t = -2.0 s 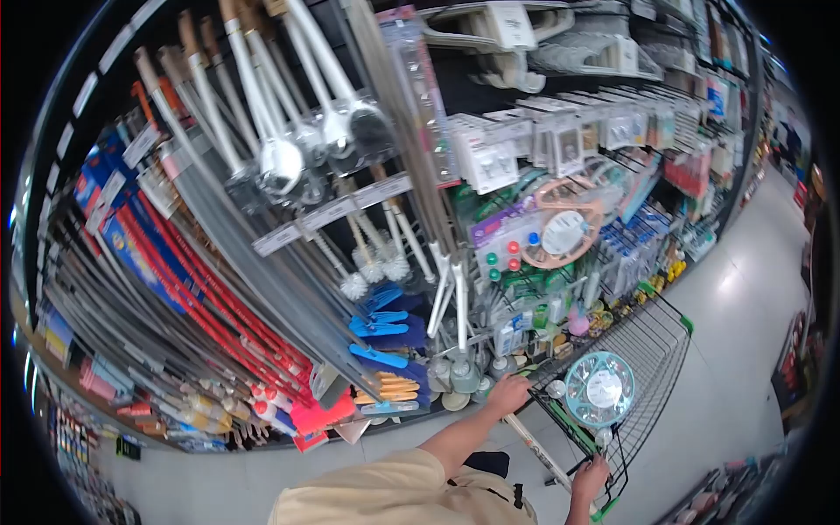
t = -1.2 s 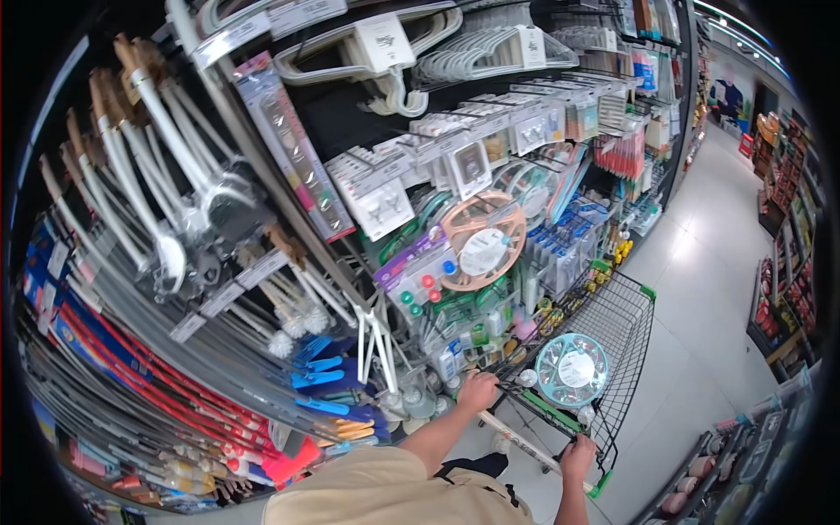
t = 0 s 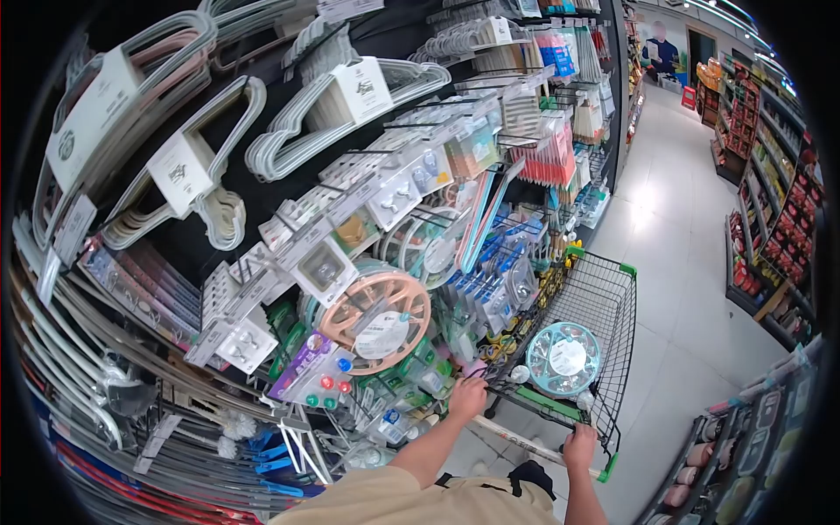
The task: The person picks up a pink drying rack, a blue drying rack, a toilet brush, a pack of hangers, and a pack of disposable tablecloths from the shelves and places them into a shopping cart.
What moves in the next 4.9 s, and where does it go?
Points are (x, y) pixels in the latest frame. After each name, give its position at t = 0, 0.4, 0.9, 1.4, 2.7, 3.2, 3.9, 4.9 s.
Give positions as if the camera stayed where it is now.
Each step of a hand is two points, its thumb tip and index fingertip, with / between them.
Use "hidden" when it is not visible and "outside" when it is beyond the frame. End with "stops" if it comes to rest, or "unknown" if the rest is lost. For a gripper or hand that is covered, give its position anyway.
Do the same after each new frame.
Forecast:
wire shopping cart with green trim: (567, 357) (584, 329) (596, 300) (599, 282) (616, 257) (609, 262) (608, 263) (615, 266)
left hand: (484, 389)/(486, 385) (509, 358)/(510, 355) (531, 327)/(532, 325) (542, 304)/(542, 302) (564, 274)/(564, 275) (567, 283)/(569, 282) (536, 296)/(536, 292) (311, 119)/(297, 109)
right hand: (574, 435)/(576, 427) (597, 398)/(599, 390) (618, 361)/(618, 352) (623, 339)/(623, 332) (638, 310)/(639, 302) (636, 318)/(637, 314) (597, 300)/(601, 301) (572, 240)/(567, 239)

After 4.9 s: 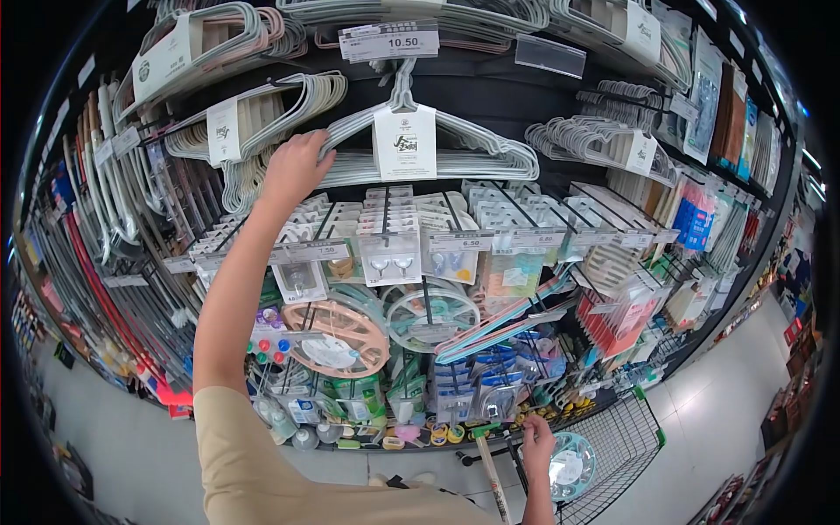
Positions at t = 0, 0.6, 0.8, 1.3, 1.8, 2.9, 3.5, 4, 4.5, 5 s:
pack of pale clothes hangers: (404, 143) (401, 142) (406, 132) (423, 139) (443, 198) (511, 449) (521, 465) (552, 472) (585, 494) (599, 481)
left hand: (331, 152)/(324, 135) (342, 132)/(322, 133) (349, 122)/(327, 123) (365, 120)/(343, 121) (379, 171)/(359, 168) (466, 403)/(475, 396) (492, 413)/(502, 409) (536, 418)/(546, 397) (496, 439)/(504, 426) (506, 440)/(515, 415)
right hand: (531, 425)/(529, 419) (530, 425)/(528, 418) (529, 424)/(527, 417) (536, 428)/(534, 420) (550, 423)/(550, 414) (529, 476)/(533, 472) outside outside outside (573, 513)/(571, 512)

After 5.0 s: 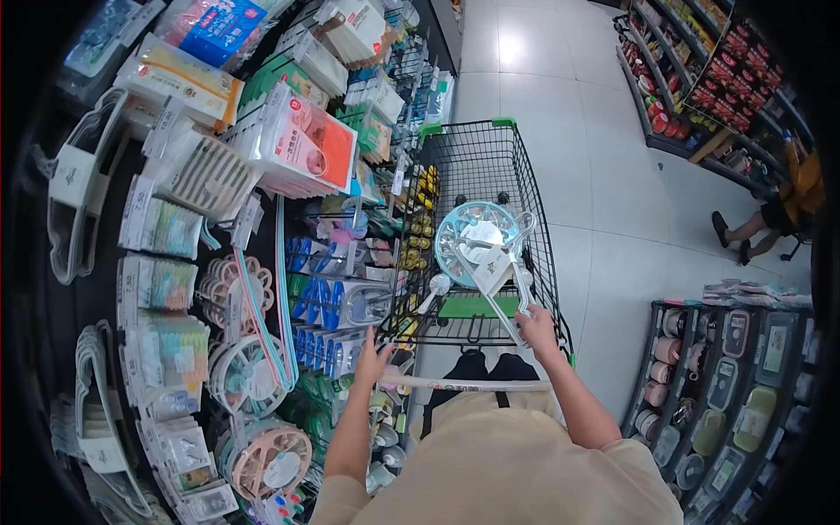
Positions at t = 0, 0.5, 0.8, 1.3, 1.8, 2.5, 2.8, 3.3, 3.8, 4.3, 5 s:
wire shopping cart with green trim: (472, 245) (471, 236) (469, 233) (470, 229) (474, 223) (489, 227) (492, 229) (492, 225) (488, 229) (487, 225) (492, 214)
pack of pale clothes hangers: (492, 270) (461, 198) (454, 188) (451, 192) (467, 190) stops
left hand: (391, 348)/(368, 325) (388, 344)/(381, 335) (389, 351)/(383, 342) (391, 353)/(384, 342) (394, 346)/(387, 335) (392, 319)/(393, 318) (389, 307)/(388, 312) (392, 303)/(390, 310) (394, 307)/(391, 312) (394, 299)/(390, 307) (401, 287)/(395, 293)
right hand: (517, 315)/(515, 315) (474, 243)/(472, 246) (462, 226)/(462, 231) (457, 236)/(459, 235) (458, 249)/(463, 246) (533, 315)/(537, 306) (539, 328)/(541, 320) (546, 324)/(545, 318) (549, 323)/(546, 317) (549, 315)/(546, 308) (557, 301)/(555, 295)

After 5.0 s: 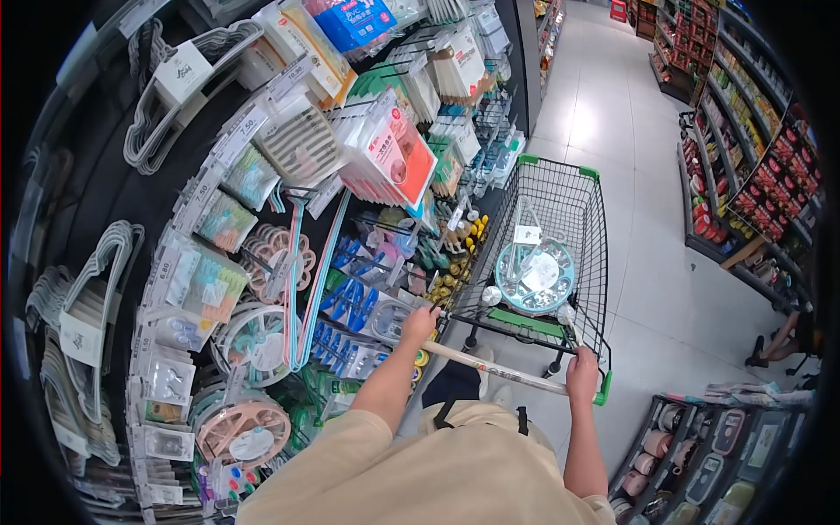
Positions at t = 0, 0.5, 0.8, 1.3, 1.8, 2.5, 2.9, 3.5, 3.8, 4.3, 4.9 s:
wire shopping cart with green trim: (537, 269) (541, 262) (545, 253) (552, 227) (555, 197) (558, 169) (564, 152) (567, 132) (569, 129) (569, 132) (564, 135)
left hand: (439, 309)/(431, 314) (441, 298)/(433, 303) (446, 288)/(437, 293) (459, 260)/(450, 265) (473, 222)/(464, 232) (488, 188)/(481, 198) (499, 169)/(493, 179) (512, 149)/(507, 159) (513, 141)/(509, 152) (512, 144)/(506, 153) (499, 160)/(496, 163)
right hand: (579, 357)/(578, 352) (580, 346)/(579, 340) (584, 334)/(584, 329) (593, 300)/(593, 296) (603, 259)/(601, 254) (611, 218)/(608, 212) (616, 192)/(613, 188) (621, 159)/(619, 155) (620, 156)/(618, 153) (619, 161)/(618, 158) (563, 118)/(559, 113)

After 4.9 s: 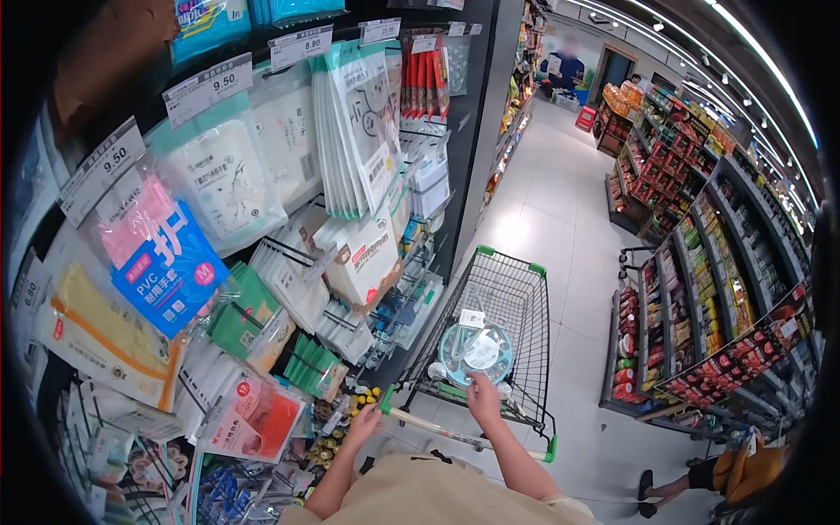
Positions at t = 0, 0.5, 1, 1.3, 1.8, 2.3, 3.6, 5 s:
red and white pack of disposable tablecloths: (255, 417) (255, 417) (255, 417) (255, 419) (256, 420) (256, 425) (254, 431) (288, 439)
left hand: (379, 411)/(377, 405) (303, 464)/(307, 457) (245, 467)/(232, 461) (231, 442)/(219, 433) (227, 444)/(216, 436) (224, 443)/(216, 442) (211, 439)/(210, 432) (249, 467)/(247, 458)
right hand: (471, 385)/(469, 375) (349, 383)/(342, 371) (261, 389)/(256, 358) (244, 393)/(237, 362) (250, 389)/(243, 364) (251, 393)/(249, 367) (241, 381)/(242, 381) (279, 404)/(281, 403)

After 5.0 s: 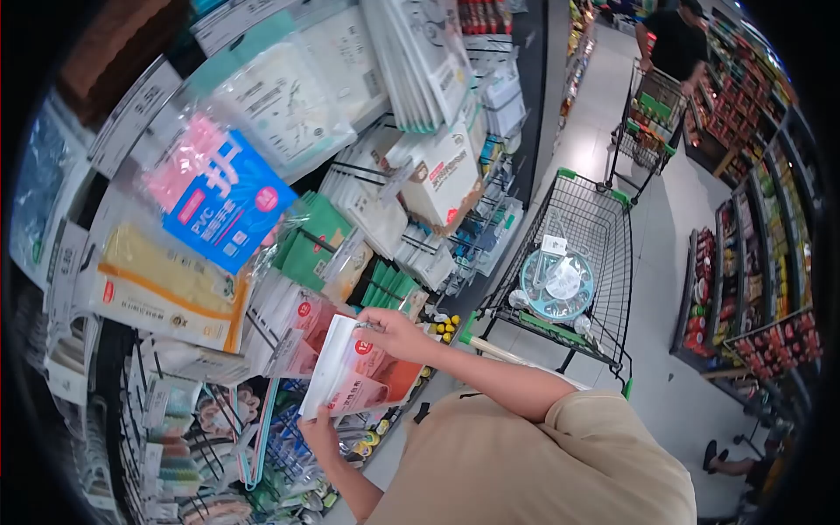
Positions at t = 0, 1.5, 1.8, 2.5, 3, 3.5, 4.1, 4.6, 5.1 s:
wire shopping cart with green trim: (567, 276) (567, 276) (567, 276) (567, 276) (559, 287) (557, 290) (556, 295) (561, 291) (561, 290)
red and white pack of disposable tablecloths: (364, 371) (595, 363) (605, 353) (602, 292) (599, 222) (595, 212) (594, 232) (595, 241) (592, 244)
left hand: (320, 404)/(319, 395) (548, 367)/(558, 345) (570, 365)/(566, 351) (587, 286)/(579, 280) (595, 206)/(593, 212) (591, 206)/(593, 209) (591, 230)/(591, 231) (591, 242)/(593, 243) (584, 260)/(586, 268)
right hand: (355, 333)/(356, 332) (615, 332)/(610, 320) (616, 328)/(611, 320) (639, 301)/(642, 294) (616, 356)/(622, 348) (607, 338)/(613, 329) stops

